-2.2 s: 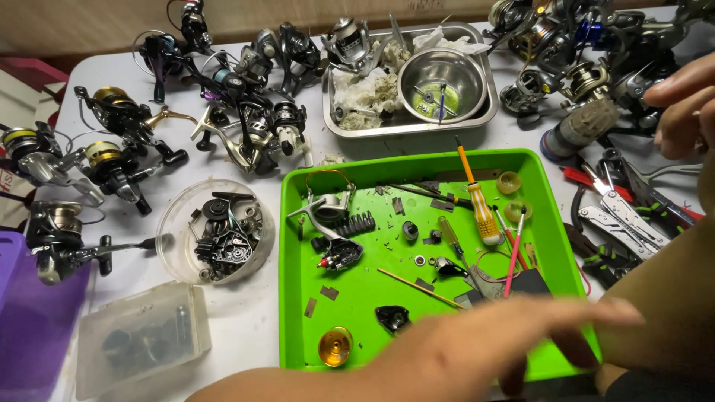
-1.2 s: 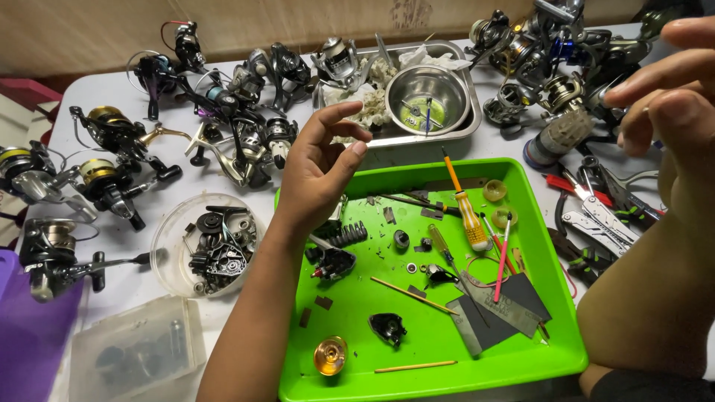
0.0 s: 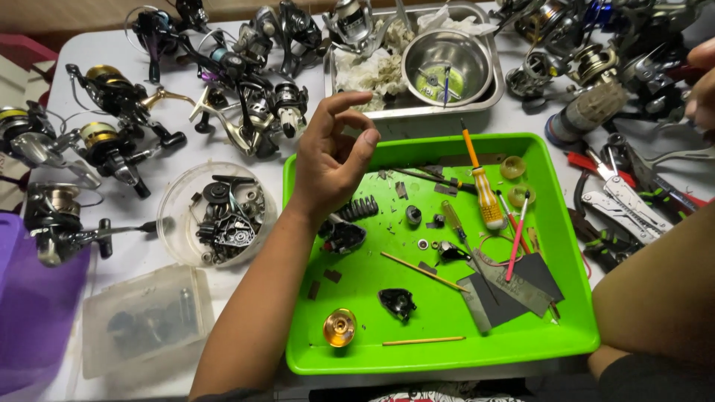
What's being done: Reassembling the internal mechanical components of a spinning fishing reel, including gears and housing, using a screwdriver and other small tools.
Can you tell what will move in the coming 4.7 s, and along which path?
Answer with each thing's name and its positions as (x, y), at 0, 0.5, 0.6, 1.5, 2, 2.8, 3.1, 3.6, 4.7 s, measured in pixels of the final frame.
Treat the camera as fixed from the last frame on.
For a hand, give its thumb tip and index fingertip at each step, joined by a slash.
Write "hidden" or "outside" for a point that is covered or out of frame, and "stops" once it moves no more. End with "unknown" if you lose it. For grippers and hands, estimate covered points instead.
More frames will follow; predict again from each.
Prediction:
black reel body with silver stem and red part: (344, 237) (344, 237) (344, 237) (344, 237) (344, 237) (344, 237) (344, 237) (338, 245) (365, 182)
small blue-handled brush: (446, 87) (446, 87) (446, 87) (442, 93) (454, 68) (462, 79) (457, 87) (435, 87) (435, 87)
left hand: (373, 135)/(367, 98) (378, 125)/(375, 86) (381, 122)/(381, 82) (379, 129)/(387, 108) (363, 124)/(373, 99) (359, 120)/(369, 97) (342, 109)/(351, 89) (303, 88)/(305, 70) (308, 6)/(316, 6)

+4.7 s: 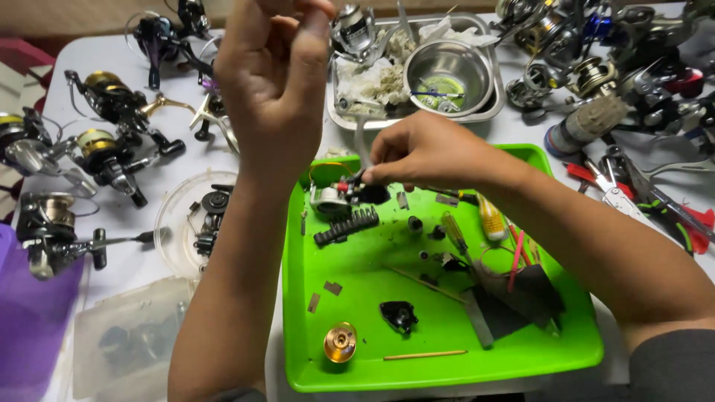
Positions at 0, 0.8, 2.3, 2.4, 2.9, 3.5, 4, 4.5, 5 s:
black reel body with silver stem and red part: (368, 190) (434, 32) (423, 54) (422, 55) (422, 56) (424, 62) (426, 68) (427, 69) (423, 62)
small blue-handled brush: (436, 95) (436, 95) (472, 62) (472, 63) (476, 66) (473, 67) (456, 45) (457, 54) (476, 74)
left hand: (318, 17)/(326, 17) (415, 22)/(428, 18) (409, 42)/(421, 41) (409, 42)/(419, 40) (404, 41)/(418, 40) (411, 44)/(419, 50) (416, 48)/(426, 55) (416, 51)/(424, 56) (406, 49)/(413, 53)
right hand: (364, 181)/(372, 180) (455, 20)/(454, 31) (473, 62)/(472, 58) (479, 60)/(478, 57) (491, 57)/(487, 55) (482, 53)/(478, 51) (455, 42)/(452, 40) (469, 43)/(462, 46) (482, 59)/(478, 56)

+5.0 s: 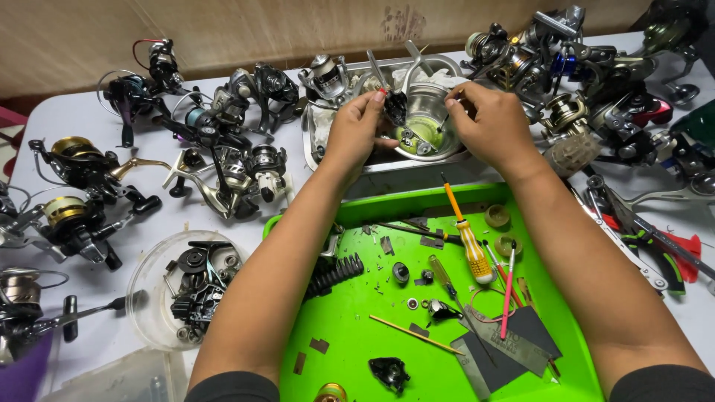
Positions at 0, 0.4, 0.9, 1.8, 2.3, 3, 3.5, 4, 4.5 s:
small blue-handled brush: (449, 114) (443, 79) (426, 93) (443, 109) (433, 90) (427, 92) (423, 102) (424, 104) (440, 118)
left hand: (378, 95)/(386, 96) (382, 95)/(387, 89) (388, 95)/(400, 96) (382, 95)/(389, 90) (380, 94)/(388, 90) (382, 93)/(394, 90) (383, 95)/(392, 90) stops
right hand: (453, 100)/(449, 97) (452, 73)/(444, 75) (431, 86)/(424, 88) (449, 92)/(447, 97) (442, 83)/(436, 81) (428, 92)/(422, 92) (423, 98)/(420, 97) (427, 100)/(421, 101) (445, 100)/(445, 106)

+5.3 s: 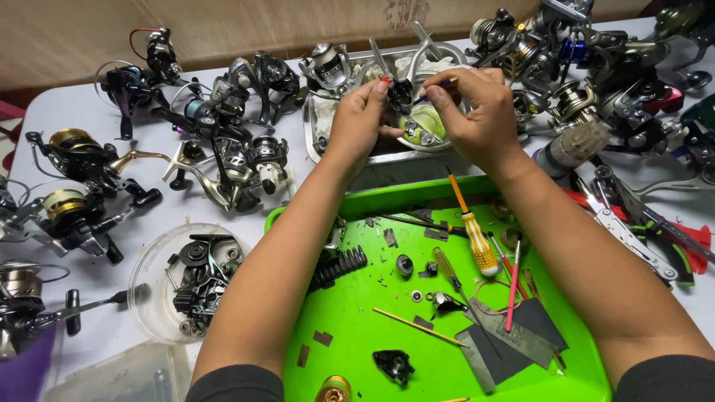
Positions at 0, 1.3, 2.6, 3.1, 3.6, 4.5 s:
small blue-handled brush: (430, 95) (451, 81) (428, 90) (421, 88) (427, 93) (426, 91)
right hand: (429, 88)/(426, 90) (463, 70)/(456, 75) (425, 96)/(426, 91) stops

